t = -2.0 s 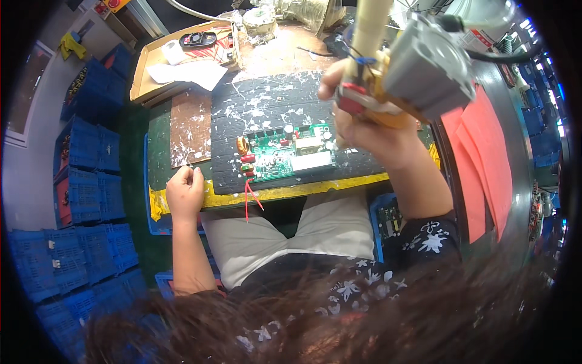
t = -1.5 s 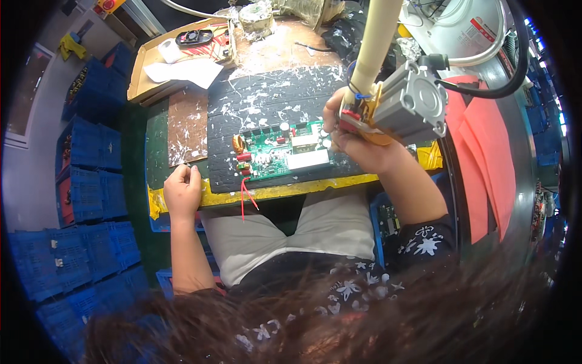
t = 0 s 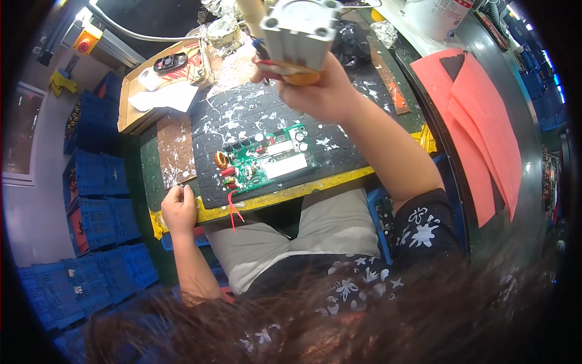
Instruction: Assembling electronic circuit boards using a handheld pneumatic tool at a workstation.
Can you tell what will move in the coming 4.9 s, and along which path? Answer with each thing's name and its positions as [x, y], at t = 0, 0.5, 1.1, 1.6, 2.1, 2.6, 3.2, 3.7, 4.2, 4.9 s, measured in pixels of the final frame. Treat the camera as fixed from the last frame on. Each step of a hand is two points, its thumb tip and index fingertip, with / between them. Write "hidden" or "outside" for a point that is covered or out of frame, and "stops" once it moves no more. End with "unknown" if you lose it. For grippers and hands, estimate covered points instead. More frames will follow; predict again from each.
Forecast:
pneumatic glue dispenser gun: [293, 56] [312, 73] [314, 69] [275, 38] [168, 18] stops
green circuit board with red wires: [266, 159] [266, 159] [266, 159] [266, 159] [263, 159] [285, 168] [412, 226] [397, 231] [392, 232] [393, 231]
left hand: [186, 187]/[185, 200] [187, 188]/[185, 201] [186, 187]/[185, 201] [188, 187]/[186, 201] [188, 183]/[187, 195] [193, 181]/[193, 188] [177, 176]/[177, 190] stops
right hand: [281, 83]/[255, 57] [297, 106]/[265, 74] [290, 102]/[261, 67] [272, 84]/[253, 47] [293, 169]/[267, 134] [321, 193]/[306, 165] [410, 250]/[422, 238] [394, 245]/[405, 237] stops

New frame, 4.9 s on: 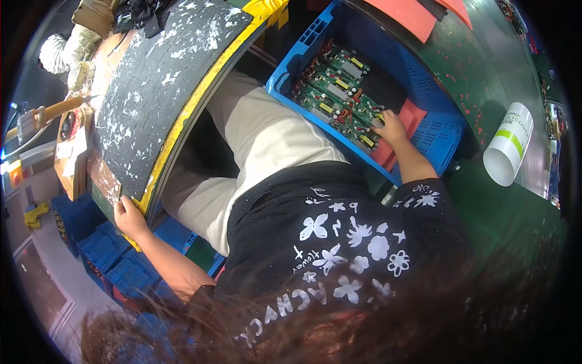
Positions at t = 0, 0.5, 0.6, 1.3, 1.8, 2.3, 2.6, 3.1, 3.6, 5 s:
green circuit board with red wires: [369, 112] [369, 112] [370, 111] hidden hidden hidden hidden hidden hidden [381, 108]
green circuit board with red wires: hidden hidden hidden hidden [274, 316] [276, 312] [272, 308] [272, 315] [211, 328] [137, 160]
left hand: [122, 197]/[129, 204] [122, 197]/[130, 205] [122, 197]/[130, 205] [108, 243]/[118, 251] [259, 289]/[261, 291] [285, 300]/[278, 305] [282, 301]/[282, 306] [280, 310]/[279, 314] [214, 325]/[216, 330] [140, 186]/[127, 187]
right hand: [373, 128]/[381, 113] [374, 128]/[381, 112] [375, 127]/[382, 111] [210, 157]/[227, 149] [175, 141]/[195, 133] [177, 132]/[196, 122] [180, 134]/[196, 129] [181, 148]/[194, 144] [209, 117]/[231, 111] [391, 131]/[392, 116]

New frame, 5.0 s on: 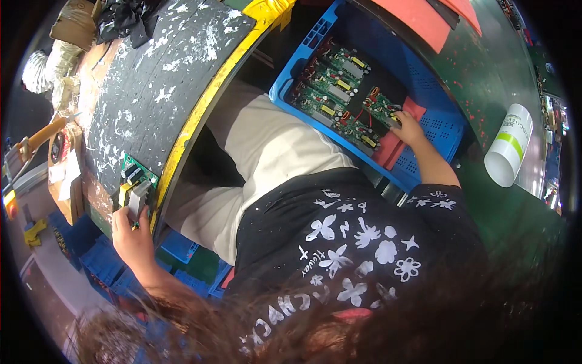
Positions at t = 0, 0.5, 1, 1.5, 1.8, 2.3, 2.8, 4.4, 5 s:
pneumatic glue dispenser gun: [23, 151] [23, 151] [23, 151] [23, 151] [23, 151] [23, 151] [23, 151] [30, 207] [46, 211]
green circuit board with red wires: [383, 108] [372, 109] [372, 110] [370, 111] [370, 109] [371, 108] [354, 68] hidden hidden
left hand: [142, 210]/[129, 212] [142, 210]/[128, 212] [142, 211]/[128, 212] [142, 210]/[128, 212] [142, 209]/[128, 210] [143, 208]/[128, 207] [147, 208]/[134, 213] [157, 217]/[138, 217] [144, 217]/[146, 220]
right hand: [392, 130]/[393, 115] [383, 130]/[384, 115] [381, 131]/[383, 117] [381, 130]/[382, 115] [380, 131]/[382, 114] [381, 122]/[387, 107] [233, 109]/[239, 101] [50, 190]/[31, 185] [71, 199]/[54, 200]

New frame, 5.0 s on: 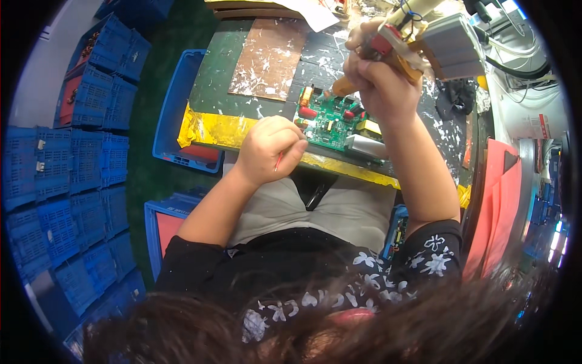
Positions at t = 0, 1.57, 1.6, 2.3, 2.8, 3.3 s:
pneumatic glue dispenser gun: [407, 53] [412, 70] [413, 70] [439, 74] [448, 80] [414, 50]
right hand: [361, 63]/[357, 26] [366, 85]/[362, 44] [366, 85]/[362, 44] [394, 80]/[399, 40] [406, 86]/[407, 42] [366, 75]/[359, 41]

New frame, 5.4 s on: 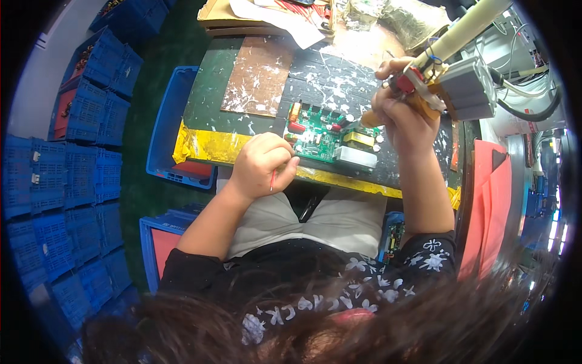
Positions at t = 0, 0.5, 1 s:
pneumatic glue dispenser gun: [427, 87] [420, 83] [419, 74]
right hand: [384, 104]/[385, 62] [382, 100]/[383, 56] [381, 90]/[381, 51]

